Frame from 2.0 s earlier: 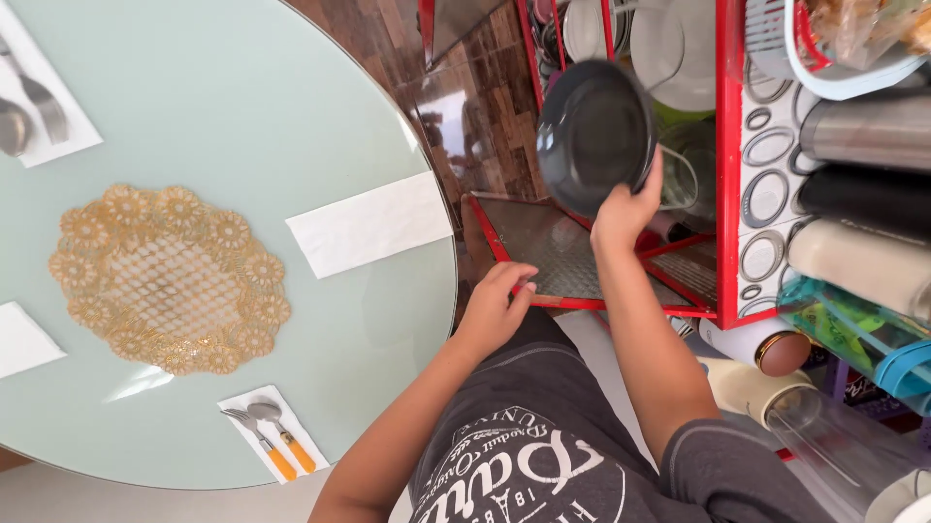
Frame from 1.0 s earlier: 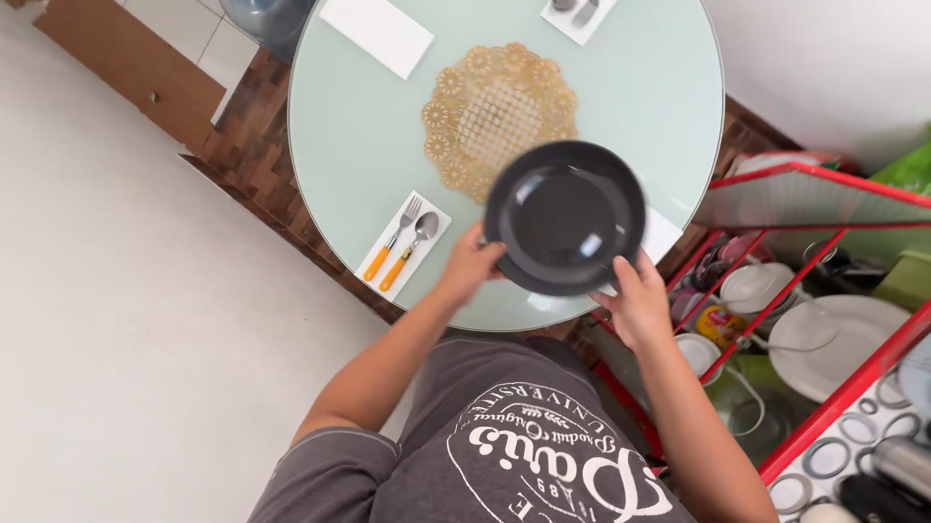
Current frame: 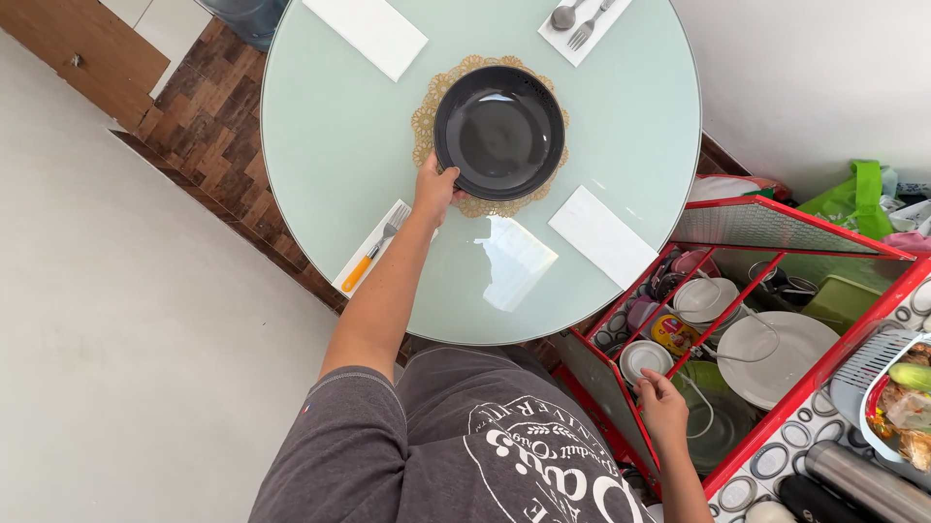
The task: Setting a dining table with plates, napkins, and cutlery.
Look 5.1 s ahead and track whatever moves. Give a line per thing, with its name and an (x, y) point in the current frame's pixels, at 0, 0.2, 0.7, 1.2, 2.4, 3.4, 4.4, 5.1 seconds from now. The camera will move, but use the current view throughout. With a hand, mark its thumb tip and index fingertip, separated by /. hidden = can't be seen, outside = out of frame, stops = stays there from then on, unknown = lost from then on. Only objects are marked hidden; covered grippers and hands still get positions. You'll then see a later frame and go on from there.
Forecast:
white dinner plate: (775, 359) (775, 359) (775, 359) (775, 359) (775, 359) (764, 338) (763, 338) (624, 329)
white dinner plate: hidden hidden hidden hidden hidden (783, 356) (799, 325) (647, 300)
left hand: (455, 169)/(452, 145) (454, 167)/(452, 144) (453, 168)/(450, 145) (450, 180)/(439, 174) (598, 354)/(601, 354) (602, 352)/(605, 352) (572, 333)/(577, 331) (544, 325)/(546, 303)
right hand: (645, 382)/(640, 369) (644, 381)/(641, 370) (642, 384)/(637, 373) (635, 377)/(635, 368) (748, 414)/(765, 411) (759, 364)/(778, 371) (761, 395)/(789, 393) (677, 364)/(696, 340)

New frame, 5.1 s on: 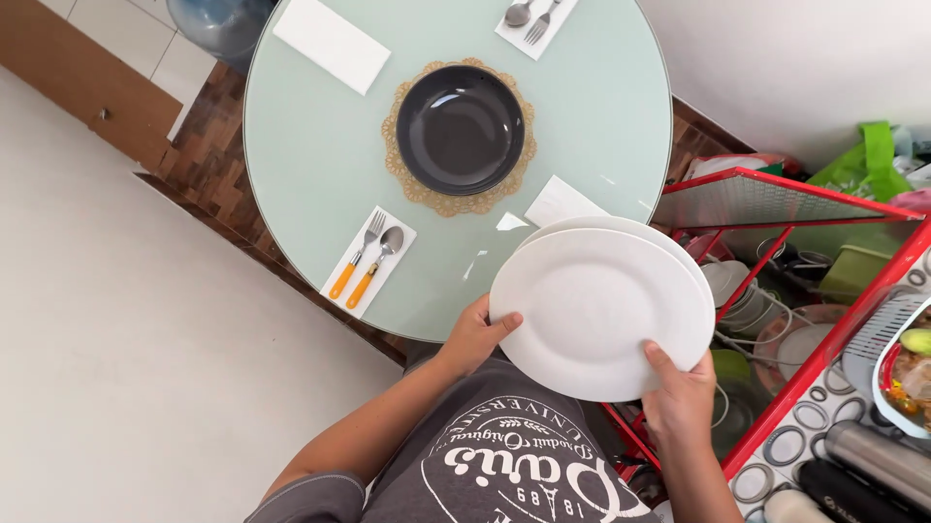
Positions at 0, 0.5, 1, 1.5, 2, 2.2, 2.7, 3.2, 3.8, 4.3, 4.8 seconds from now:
white dinner plate: (596, 314) (572, 308) (558, 290) (450, 256) (306, 174) (304, 159) (308, 150) (311, 154) (306, 156) stops
white dinner plate: (618, 283) (593, 286) (611, 258) (622, 227) (610, 269) (598, 287) (583, 298) (587, 294) (580, 293) (583, 298) (583, 301)
left hand: (517, 315)/(521, 295) (496, 307)/(508, 303) (478, 300)/(493, 298) (385, 296)/(397, 285) (264, 216)/(274, 212) (261, 199)/(271, 195) (266, 187)/(276, 184) (269, 188)/(277, 185) (275, 195)/(276, 205) (277, 194)/(274, 206) (271, 201)/(276, 213)
right hand: (651, 345)/(671, 319) (647, 326)/(649, 307) (687, 298)/(667, 272) (703, 267)/(685, 232) (680, 324)/(662, 291) (659, 344)/(644, 311) (636, 366)/(627, 334) (638, 364)/(631, 332) (631, 362)/(624, 331) (632, 372)/(625, 335) (633, 375)/(625, 338)

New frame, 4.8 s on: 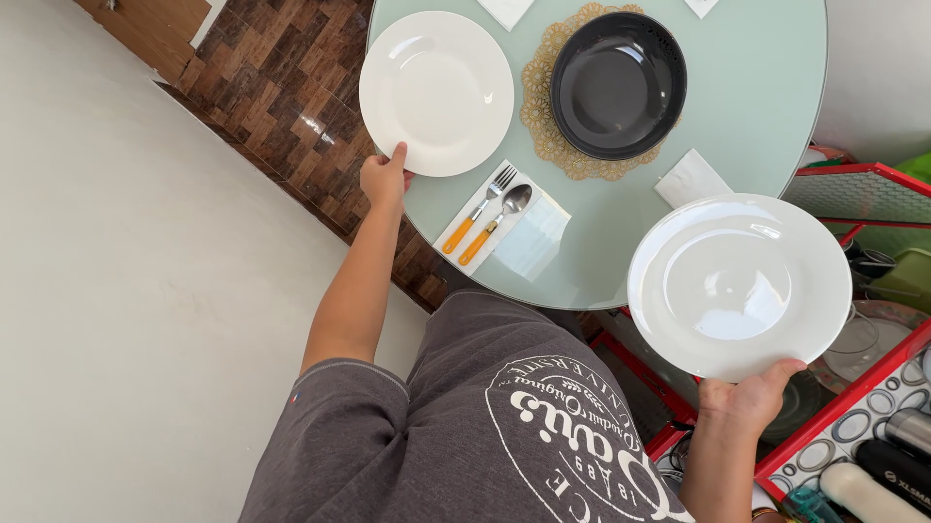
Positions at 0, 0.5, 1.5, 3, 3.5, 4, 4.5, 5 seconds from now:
white dinner plate: (739, 288) (734, 289) (736, 298) (782, 174) (786, 93) (783, 86) (778, 84) (773, 85)
left hand: (402, 144)/(401, 158) (469, 233)/(470, 239) (507, 250)/(506, 256) (705, 218)/(698, 197) (648, 293)/(648, 285) (647, 290)/(649, 284) (648, 285)/(651, 278) (645, 274)/(646, 266)
right hand: (807, 365)/(779, 327) (801, 366)/(777, 329) (800, 373)/(775, 335) (831, 221)/(818, 207) (822, 143)/(815, 133) (823, 131)/(812, 126) (814, 131)/(808, 124) (809, 131)/(801, 127)

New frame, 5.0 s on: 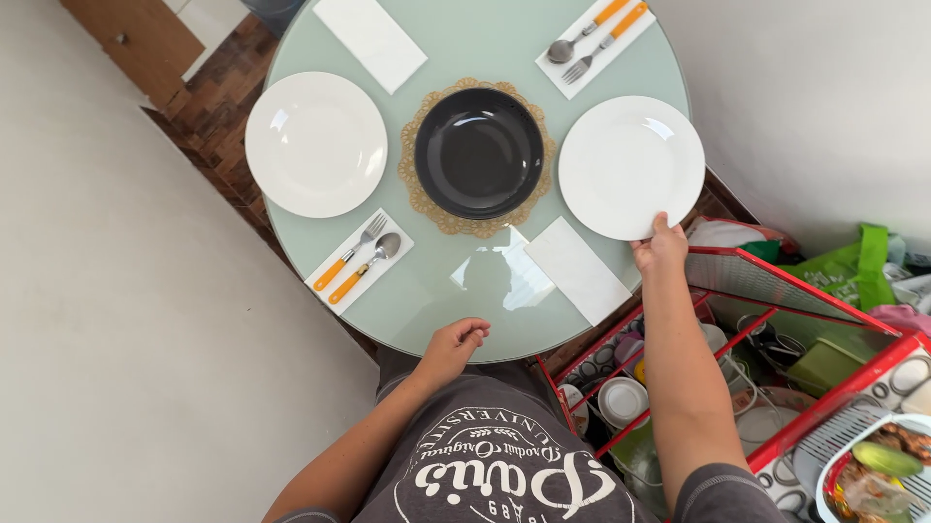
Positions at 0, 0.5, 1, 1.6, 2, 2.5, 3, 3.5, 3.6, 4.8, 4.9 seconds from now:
red-framed cabinet door: (560, 404) (560, 404) (560, 404) (560, 404) (560, 404) (582, 459) (604, 445) (659, 450) (660, 440) (638, 450) (638, 423)
red-framed cabinet door: (778, 288) (778, 288) (778, 288) (778, 288) (778, 288) (778, 288) (778, 288) (765, 302) (765, 301) (746, 364) (740, 367)
left hand: (479, 334)/(487, 327) (472, 331)/(479, 324) (474, 334)/(481, 326) (472, 335)/(479, 327) (467, 338)/(474, 331) (469, 346)/(478, 339) (644, 337)/(657, 329) (740, 275)/(750, 264) (742, 274)/(753, 264) (760, 461)/(745, 454) (760, 465)/(742, 441)
right hand: (665, 213)/(664, 208) (660, 210)/(664, 215) (658, 214)/(676, 215) (657, 284)/(658, 287) (591, 410)/(595, 412) (550, 442)/(567, 432) (594, 437)/(618, 430) (666, 449)/(695, 445) (673, 452)/(701, 449) (688, 467)/(722, 472) (690, 464)/(718, 474)

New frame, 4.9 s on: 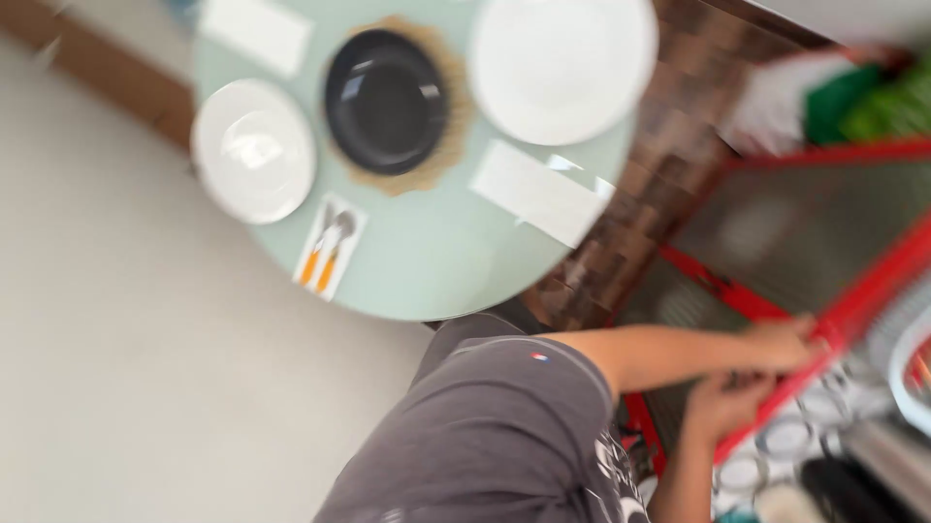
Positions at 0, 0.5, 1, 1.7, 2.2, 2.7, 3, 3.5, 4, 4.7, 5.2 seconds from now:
orange-handled fork: (317, 245) (317, 245) (317, 245) (313, 231) (322, 226) (324, 231) (313, 232) (173, 86) (241, 8) (267, 2) (264, 6)
red-framed cabinet door: (672, 327) (662, 337) (693, 347) stops
red-framed cabinet door: (807, 232) (785, 243) (784, 222) stops
left hand: (832, 344)/(813, 320) (827, 372)/(817, 357) (638, 339)/(650, 333) (301, 264)/(299, 258) (307, 252)/(302, 251) (308, 249)/(303, 249) (299, 253)/(297, 250) (149, 104)/(145, 91) (215, 12)/(216, 2) (241, 0)/outside outside
right hand: (726, 359)/(766, 364) (720, 364)/(743, 360) (650, 328)/(662, 317) (474, 316)/(479, 300) (446, 337)/(453, 322) (470, 339)/(477, 326) (459, 337)/(464, 324) (374, 302)/(384, 290) (327, 311)/(341, 303) (321, 307)/(335, 300) (320, 304)/(334, 298)

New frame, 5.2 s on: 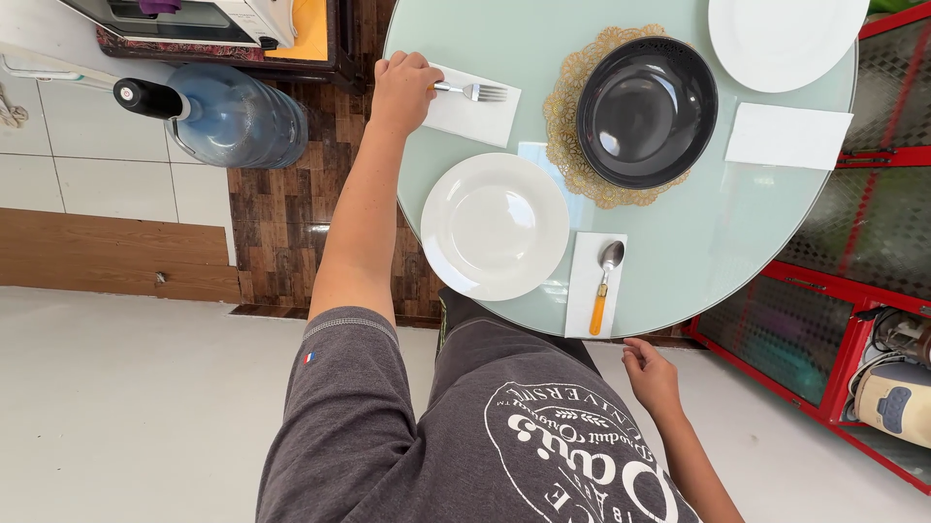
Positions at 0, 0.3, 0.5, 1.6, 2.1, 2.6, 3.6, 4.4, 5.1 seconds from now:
left hand: (430, 91)/(440, 81) (434, 98)/(442, 84) (432, 94)/(437, 79) (432, 89)/(440, 77) (433, 86)/(440, 74) (455, 131)/(458, 115) (569, 317)/(577, 311) (574, 312)/(587, 297) (574, 327)/(584, 315)
right hand: (627, 354)/(627, 342) (628, 355)/(627, 343) (627, 354)/(627, 342) (625, 349)/(626, 336) (600, 319)/(606, 306) (596, 304)/(606, 295) (596, 301)/(611, 289) (607, 314)/(617, 301) (632, 335)/(639, 328)

